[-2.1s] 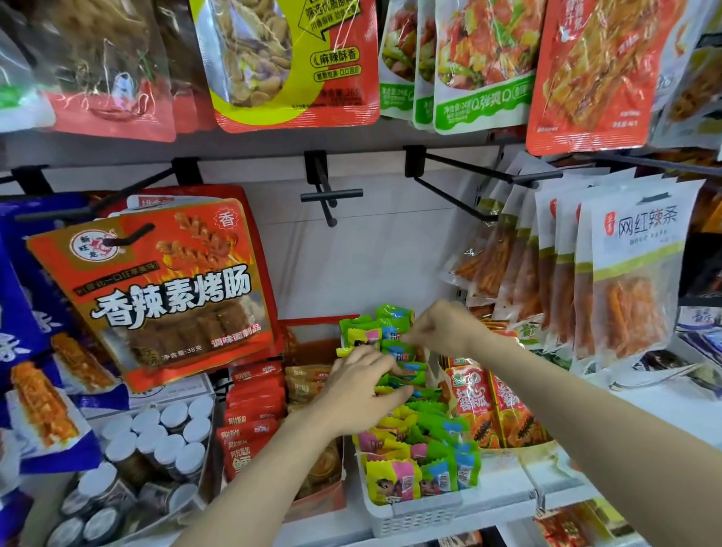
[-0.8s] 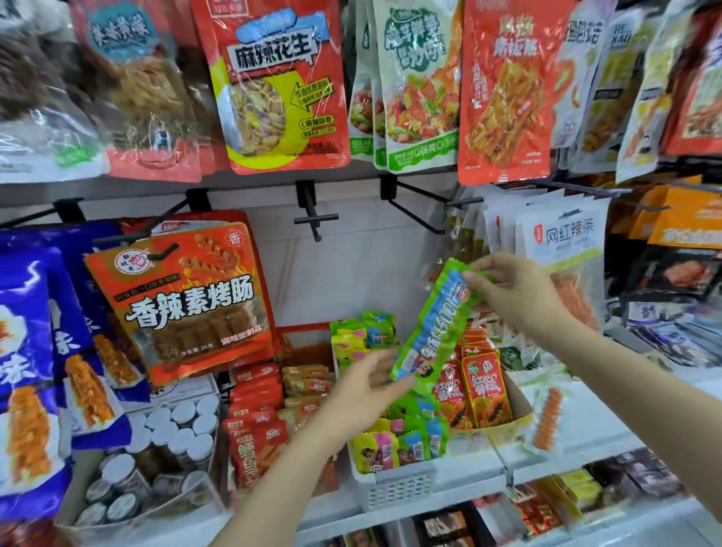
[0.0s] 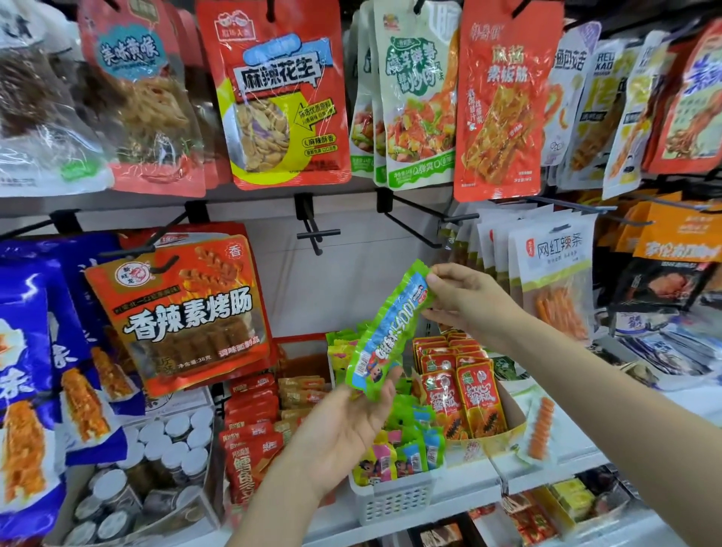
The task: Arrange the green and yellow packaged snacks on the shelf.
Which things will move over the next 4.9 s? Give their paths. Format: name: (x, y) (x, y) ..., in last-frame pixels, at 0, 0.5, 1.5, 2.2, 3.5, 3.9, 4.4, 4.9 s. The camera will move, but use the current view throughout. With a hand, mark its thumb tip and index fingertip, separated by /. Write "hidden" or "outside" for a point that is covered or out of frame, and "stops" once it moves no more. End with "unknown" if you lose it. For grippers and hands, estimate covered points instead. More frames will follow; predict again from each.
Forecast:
green and blue sausage snack packet: (389, 329) (390, 344) (388, 336) (406, 307) (380, 360) hidden hidden hidden
green and blue sausage snack packet: hidden hidden hidden hidden hidden (374, 352) (433, 307) (411, 337)
left hand: (366, 366)/(390, 359) (371, 382)/(372, 369) (372, 372)/(363, 344) (397, 368)/(382, 360) (390, 374)/(380, 372) (389, 373)/(380, 371) (389, 374)/(382, 365) (391, 376)/(385, 367)
right hand: (427, 280)/(421, 281) (412, 300)/(403, 300) (413, 303)/(410, 299) (425, 291)/(426, 277) (387, 329)/(387, 330) (371, 341)/(376, 336) (447, 280)/(456, 282) (428, 287)/(430, 289)

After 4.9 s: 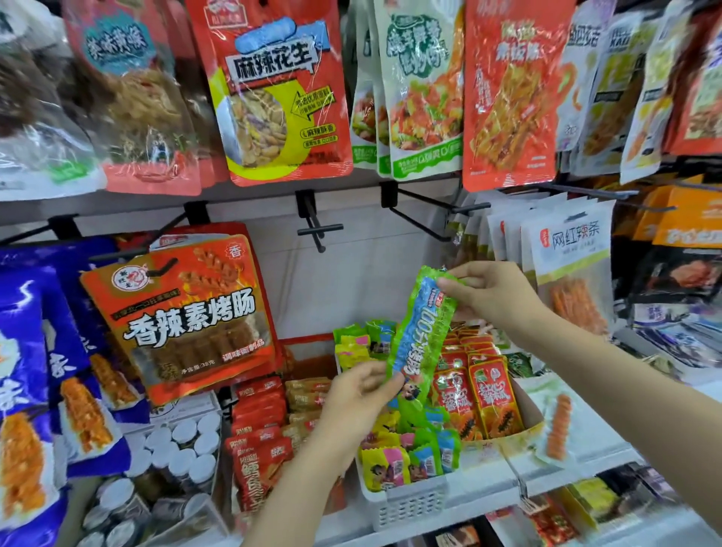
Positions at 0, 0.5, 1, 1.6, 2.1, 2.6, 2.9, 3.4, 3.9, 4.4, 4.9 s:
green and blue sausage snack packet: (421, 335) (405, 349) (408, 325) (406, 320) (397, 326) (444, 284) (403, 300) (386, 345) (383, 356) hidden hidden
green and blue sausage snack packet: hidden hidden hidden hidden hidden hidden hidden hidden hidden (383, 339) (395, 319)
left hand: (401, 376)/(395, 367) (372, 372)/(384, 374) (403, 366)/(392, 340) (363, 341)/(404, 351) (370, 358)/(364, 353) (385, 366)/(364, 333) (405, 361)/(381, 345) (400, 375)/(384, 369) (397, 374)/(384, 364) (399, 371)/(387, 363) (395, 372)/(390, 356)
right hand: (437, 283)/(439, 285) (428, 290)/(430, 291) (447, 255)/(421, 270) (426, 266)/(411, 268) (431, 261)/(414, 288) (461, 268)/(459, 262) (426, 279)/(422, 274) (391, 329)/(396, 330) (385, 354)/(389, 344) (387, 333)/(388, 327) (408, 293)/(415, 294)

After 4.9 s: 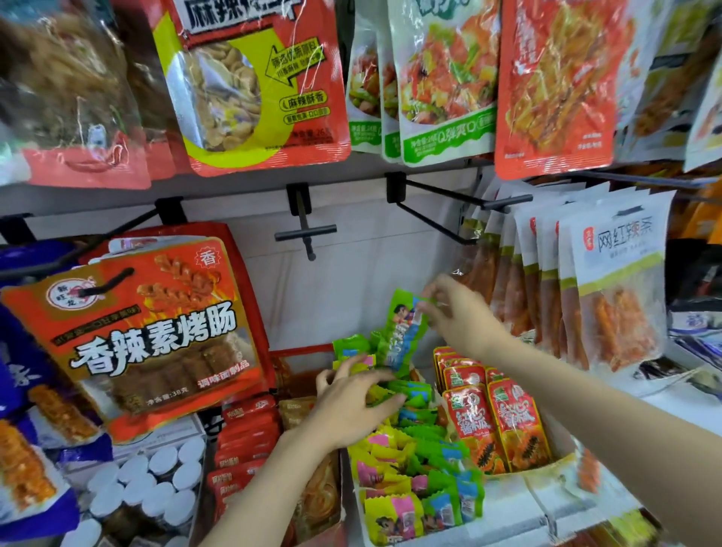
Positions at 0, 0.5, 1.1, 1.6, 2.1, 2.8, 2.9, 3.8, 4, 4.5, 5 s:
green and blue sausage snack packet: (403, 333) (428, 340) (410, 362) (401, 346) (414, 348) (405, 332) (401, 331) (450, 290) (425, 303) (388, 349) (390, 362)
left hand: (404, 394)/(397, 373) (405, 394)/(403, 395) (367, 404)/(379, 409) (346, 382)/(372, 377) (382, 404)/(377, 374) (323, 355)/(376, 354) (358, 373)/(392, 370) (385, 371)/(375, 349) (413, 363)/(393, 346) (406, 383)/(392, 369) (395, 378)/(383, 380)
right hand: (418, 302)/(426, 304) (466, 280)/(469, 285) (455, 305)/(459, 309) (447, 285)/(451, 286) (458, 263)/(429, 282) (432, 284)/(419, 275) (428, 283)/(414, 271) (470, 278)/(471, 268) (455, 286)/(448, 280) (386, 338)/(390, 325) (393, 341)/(386, 344)

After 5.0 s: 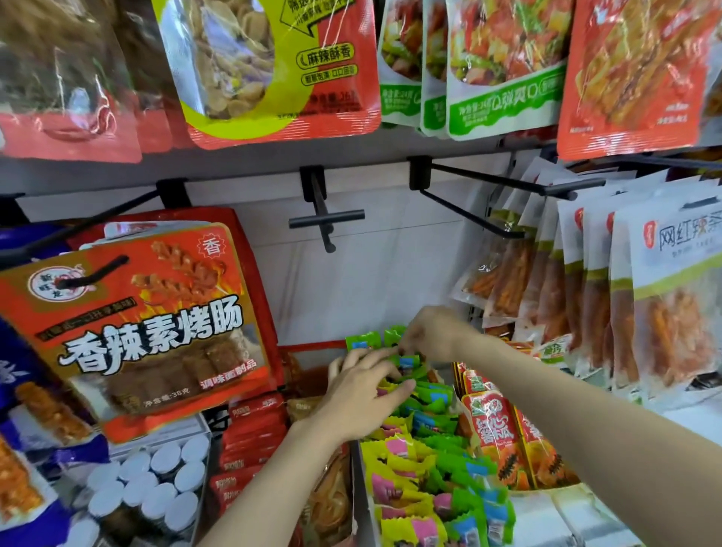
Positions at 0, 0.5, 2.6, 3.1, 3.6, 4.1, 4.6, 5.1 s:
green and blue sausage snack packet: hidden (401, 351) (440, 348) (440, 352) (414, 340) (425, 357) (469, 297) (419, 331)
left hand: (412, 382)/(399, 383) (412, 381)/(401, 385) (409, 385)/(414, 359) (423, 422)/(409, 359) (401, 396)/(416, 372) (392, 398)/(387, 391) (426, 355)/(400, 317) (417, 387)/(404, 374)
right hand: (411, 341)/(403, 344) (401, 338)/(408, 323) (488, 271)/(460, 283) (473, 298)/(472, 285) (469, 288)/(447, 282) (474, 318)/(468, 298) (493, 277)/(504, 256) (438, 309)/(443, 296)

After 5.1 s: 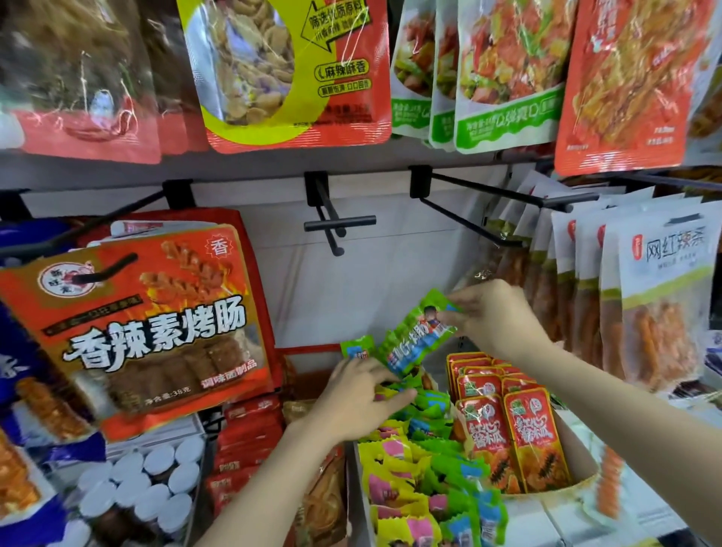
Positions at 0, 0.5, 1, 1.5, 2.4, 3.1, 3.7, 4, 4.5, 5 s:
green and blue sausage snack packet: (416, 335) (402, 357) hidden hidden hidden hidden hidden hidden hidden hidden
green and blue sausage snack packet: hidden hidden (400, 350) (428, 309) (430, 363) (437, 385) (433, 347) (424, 350) (465, 293) (415, 319)
left hand: (413, 391)/(400, 378) (415, 390)/(399, 382) (417, 385)/(400, 379) (400, 377)/(381, 341) (357, 378)/(404, 391) (418, 459)/(403, 399) (372, 363)/(420, 375) (387, 385)/(388, 369) (401, 346)/(383, 319) (422, 398)/(405, 370)
right hand: (435, 314)/(440, 302) (399, 334)/(413, 345) (402, 341)/(404, 340) (449, 275)/(451, 273) (483, 299)/(482, 301) (469, 320)/(473, 298) (467, 293)/(460, 281) (481, 294)/(456, 281) (482, 290)/(482, 273) (433, 299)/(435, 291)

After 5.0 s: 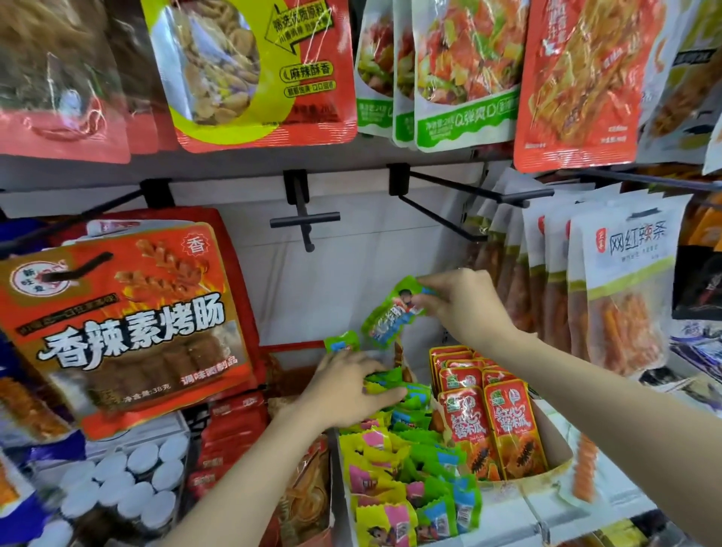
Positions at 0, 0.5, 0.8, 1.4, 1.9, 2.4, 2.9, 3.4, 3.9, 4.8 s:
green and blue sausage snack packet: (394, 314) (384, 343) (383, 348) (383, 345) hidden hidden hidden hidden hidden hidden
yellow and pink sausage snack packet: hidden hidden hidden (408, 351) (453, 334) (429, 381) (421, 353) (426, 378) (425, 366) (448, 341)
left hand: (403, 390)/(388, 364) (402, 386)/(389, 363) (402, 385)/(391, 362) (404, 382)/(389, 361) (397, 397)/(371, 340) (386, 426)/(412, 435) (382, 388)/(421, 388) (414, 423)/(408, 396) (359, 384)/(417, 392) (378, 417)/(363, 365)
right hand: (412, 294)/(414, 287) (383, 333)/(384, 321) (392, 329)/(390, 338) (421, 345)/(424, 339) (511, 274)/(499, 293) (474, 307)/(457, 323) (466, 282)/(453, 303) (438, 303)/(429, 313) (450, 305)/(434, 294) (475, 309)/(471, 278)

